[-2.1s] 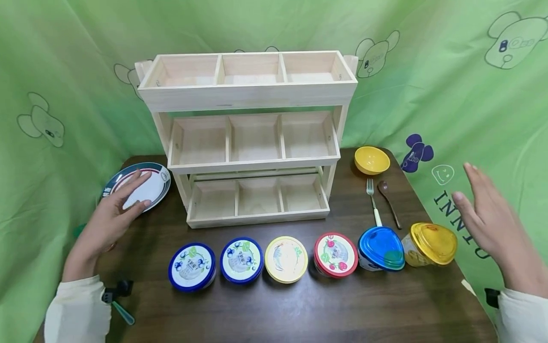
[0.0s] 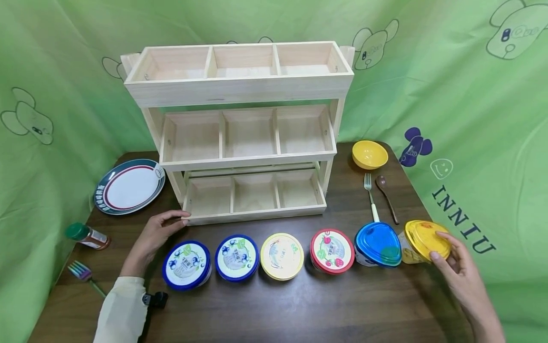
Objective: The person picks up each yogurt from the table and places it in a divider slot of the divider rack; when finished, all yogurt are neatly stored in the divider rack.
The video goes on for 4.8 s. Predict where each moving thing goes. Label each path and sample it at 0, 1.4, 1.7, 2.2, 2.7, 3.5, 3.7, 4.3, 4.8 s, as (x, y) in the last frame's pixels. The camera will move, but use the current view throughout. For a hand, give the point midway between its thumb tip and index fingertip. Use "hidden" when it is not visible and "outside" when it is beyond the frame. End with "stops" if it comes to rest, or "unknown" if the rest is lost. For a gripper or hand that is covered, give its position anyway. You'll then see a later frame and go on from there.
yogurt cup with yellow triangular lid: (426, 242) (429, 201) (418, 192) (395, 182) (368, 176) (340, 148) (334, 139) (325, 123) (316, 126)
right hand: (442, 244) (449, 204) (436, 194) (414, 181) (385, 176) (354, 146) (350, 135) (340, 116) (328, 122)

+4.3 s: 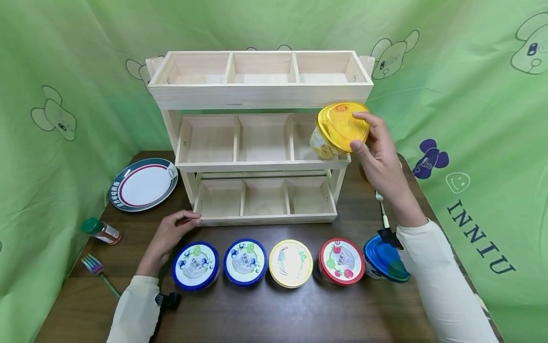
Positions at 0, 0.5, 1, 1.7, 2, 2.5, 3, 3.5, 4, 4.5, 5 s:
yogurt cup with yellow triangular lid: (340, 131) (331, 133) (325, 136) stops
yogurt cup with blue triangular lid: (384, 260) (384, 260) (384, 260) (384, 260) (384, 260) (384, 260) (384, 260) (384, 260) (391, 263) (392, 260) (401, 248)
right hand: (356, 124) (343, 130) (335, 132) (365, 129) (406, 131) (448, 175) (443, 218) (418, 255) (402, 262) (402, 262) (414, 250)

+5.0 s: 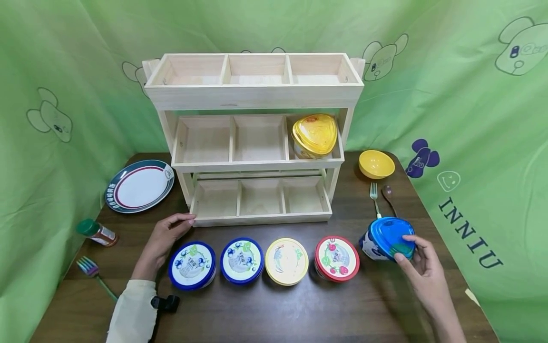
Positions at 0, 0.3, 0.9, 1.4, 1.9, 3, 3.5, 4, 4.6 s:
yogurt cup with blue triangular lid: (390, 239) (396, 227) (402, 202) (382, 192) (332, 194) (273, 146) (266, 133) (261, 135) (257, 137)
right hand: (406, 246) (412, 233) (418, 209) (395, 199) (346, 205) (289, 155) (278, 142) (269, 143) (263, 140)

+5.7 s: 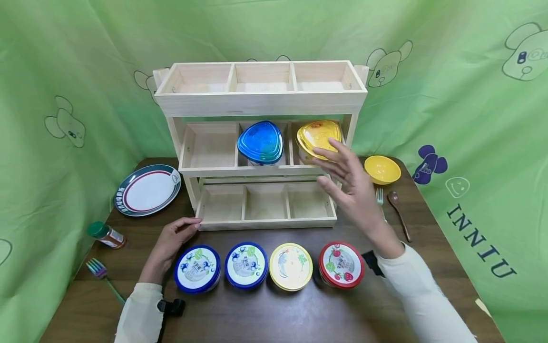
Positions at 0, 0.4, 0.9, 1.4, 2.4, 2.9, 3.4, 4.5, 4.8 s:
strawberry yogurt cup with round red-rimmed lid: (342, 264) (342, 264) (342, 264) (342, 264) (343, 266) (343, 268) (362, 253) (370, 205) (360, 192)
right hand: (328, 158) (379, 174) (433, 208) (398, 247) (353, 268) (356, 266) (379, 249) (385, 201) (373, 190)

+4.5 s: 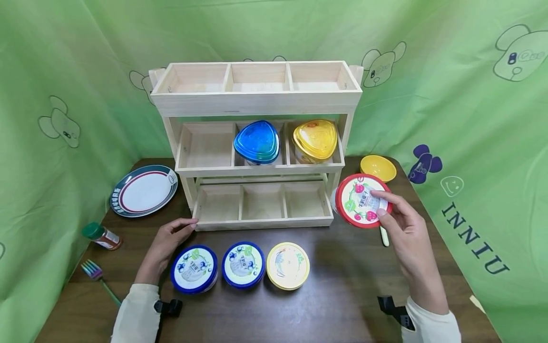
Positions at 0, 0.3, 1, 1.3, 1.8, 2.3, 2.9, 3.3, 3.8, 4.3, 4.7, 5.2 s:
strawberry yogurt cup with round red-rimmed lid: (364, 201) (352, 189) (294, 196) (265, 190) (222, 165) (196, 143) (196, 141) (196, 144) (202, 145) stops
right hand: (380, 199) (369, 189) (310, 195) (281, 188) (237, 163) (211, 141) (206, 139) (205, 143) (198, 153) (207, 168) (259, 172) (352, 172)

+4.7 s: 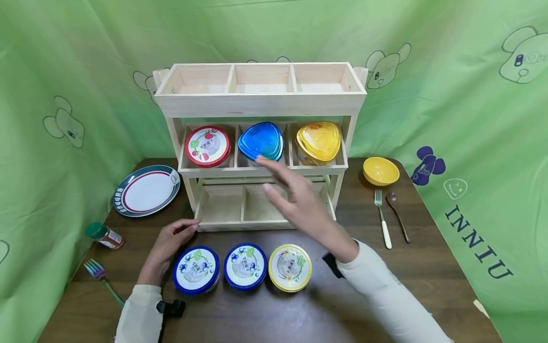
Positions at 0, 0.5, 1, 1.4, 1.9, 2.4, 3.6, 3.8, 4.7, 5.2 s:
yogurt cup with round yellow-rimmed lid: (290, 268) (290, 268) (290, 268) (290, 268) (291, 267) (290, 270) (361, 248) (351, 246) (317, 214) (313, 197)
right hand: (263, 174) (355, 174) (365, 218) (336, 248) (304, 265) (300, 269) (377, 246) (366, 244) (331, 213) (328, 196)

